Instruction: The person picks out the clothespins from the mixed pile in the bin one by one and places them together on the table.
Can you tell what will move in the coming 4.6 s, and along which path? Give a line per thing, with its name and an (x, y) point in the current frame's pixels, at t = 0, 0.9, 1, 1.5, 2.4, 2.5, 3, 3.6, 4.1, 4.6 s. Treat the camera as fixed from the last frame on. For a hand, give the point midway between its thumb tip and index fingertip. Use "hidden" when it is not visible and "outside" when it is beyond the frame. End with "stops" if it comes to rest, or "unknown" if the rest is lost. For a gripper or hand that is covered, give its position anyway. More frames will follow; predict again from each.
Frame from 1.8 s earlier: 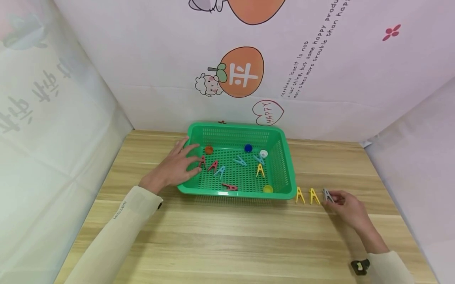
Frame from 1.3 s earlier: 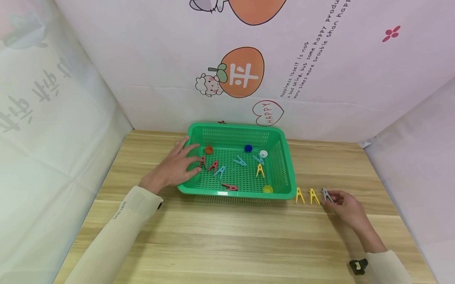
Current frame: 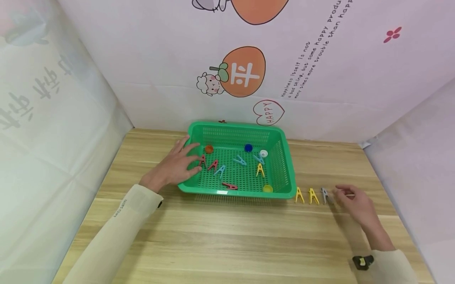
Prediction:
right hand: (339, 188) (321, 162) (315, 158) (293, 151) (245, 157) (240, 160) (224, 171) (221, 174) stops

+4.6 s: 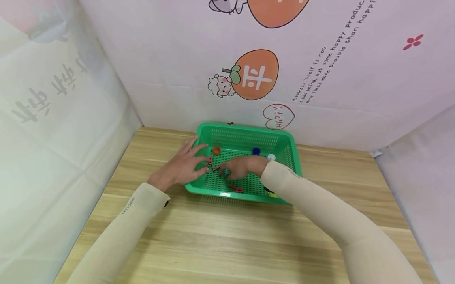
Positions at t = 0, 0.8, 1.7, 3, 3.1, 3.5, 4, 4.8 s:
light blue clothespin: (227, 172) (231, 170) (231, 167) (244, 153) (245, 153) (253, 152) (261, 155) (287, 158)
right hand: (227, 178) (232, 176) (237, 169) (250, 155) (252, 155) (260, 155) (268, 159) (295, 161)

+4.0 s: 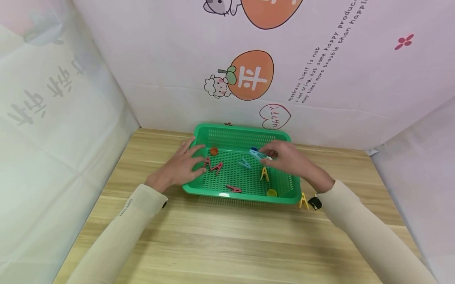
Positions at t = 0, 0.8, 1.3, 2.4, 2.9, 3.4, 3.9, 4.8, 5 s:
light blue clothespin: (257, 155) (284, 158) (299, 160) (332, 174) (340, 181) (345, 190) (344, 197) stops
right hand: (265, 158) (291, 160) (305, 164) (339, 177) (347, 185) (351, 194) (350, 200) (350, 204) (350, 204)

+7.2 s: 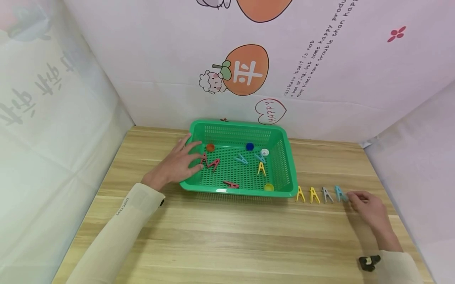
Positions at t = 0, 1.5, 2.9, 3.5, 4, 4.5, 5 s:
right hand: (355, 193) (315, 151) (253, 142) (243, 145) (240, 153) (239, 158) (233, 161)

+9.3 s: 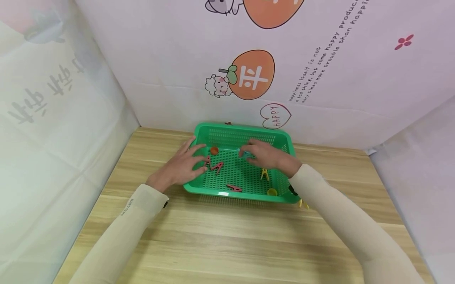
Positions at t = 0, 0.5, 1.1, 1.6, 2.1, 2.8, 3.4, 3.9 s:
light blue clothespin: (247, 155) (250, 151) (260, 151) (274, 151) (290, 155) (316, 162) (332, 172) (347, 180)
right hand: (247, 160) (252, 157) (266, 158) (279, 159) (296, 162) (319, 169) (337, 179) (351, 186)

